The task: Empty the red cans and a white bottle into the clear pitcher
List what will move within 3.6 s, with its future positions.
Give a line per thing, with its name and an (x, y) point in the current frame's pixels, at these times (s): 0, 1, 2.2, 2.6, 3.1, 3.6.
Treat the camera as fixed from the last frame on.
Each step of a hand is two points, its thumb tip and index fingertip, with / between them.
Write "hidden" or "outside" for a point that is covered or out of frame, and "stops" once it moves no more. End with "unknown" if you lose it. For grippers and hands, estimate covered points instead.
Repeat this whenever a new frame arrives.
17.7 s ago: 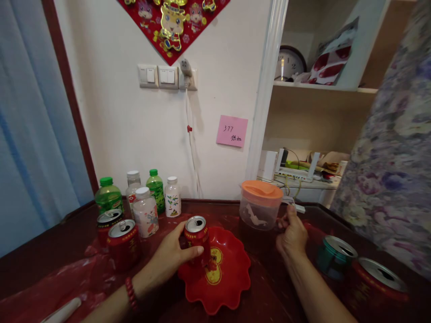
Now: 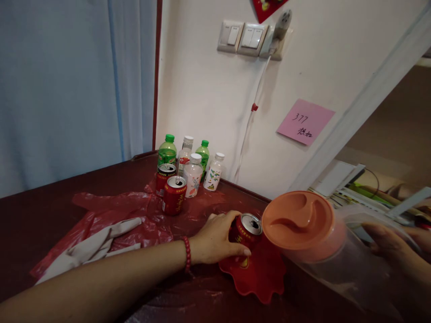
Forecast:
red drink can: (245, 237) (241, 236) (235, 234) (231, 232) (228, 229) (225, 225)
clear pitcher with orange lid: hidden (316, 243) hidden (317, 223) (304, 204) (305, 203)
left hand: (252, 259)/(246, 219) (250, 258)/(246, 219) (251, 251)/(246, 217) (247, 244)/(246, 214) (251, 240)/(246, 212) (251, 241)/(245, 212)

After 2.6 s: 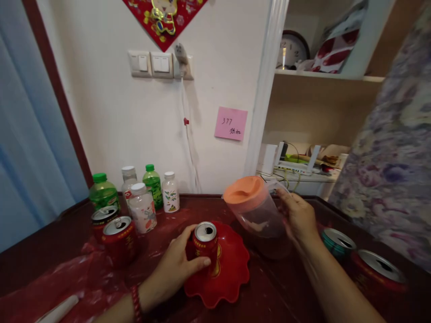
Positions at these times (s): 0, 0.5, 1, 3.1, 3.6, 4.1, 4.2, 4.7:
red drink can: (206, 249) (206, 246) (203, 245) (307, 217) (305, 226) stops
clear pitcher with orange lid: (254, 210) (250, 194) stops
left hand: (209, 258)/(205, 227) (211, 253)/(205, 225) (212, 253)/(204, 225) (317, 226)/(319, 209) unknown
right hand: (277, 189)/(285, 205) (278, 196)/(272, 207) (276, 197)/(275, 197) unknown

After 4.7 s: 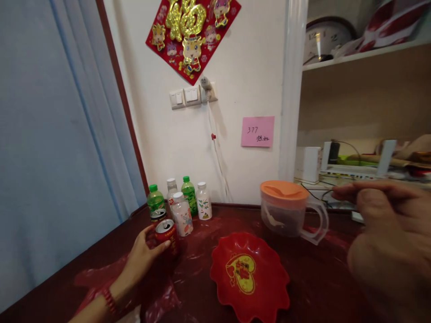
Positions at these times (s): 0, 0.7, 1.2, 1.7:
red drink can: (167, 239) (175, 229) (227, 244) (224, 241)
left hand: (169, 238)/(156, 225) (185, 234)/(175, 219) (234, 248)/(231, 229) (230, 242)/(226, 227)
right hand: (361, 193)/(356, 189) (324, 208)/(311, 214) (324, 209)/(310, 219) (333, 208)/(324, 223)

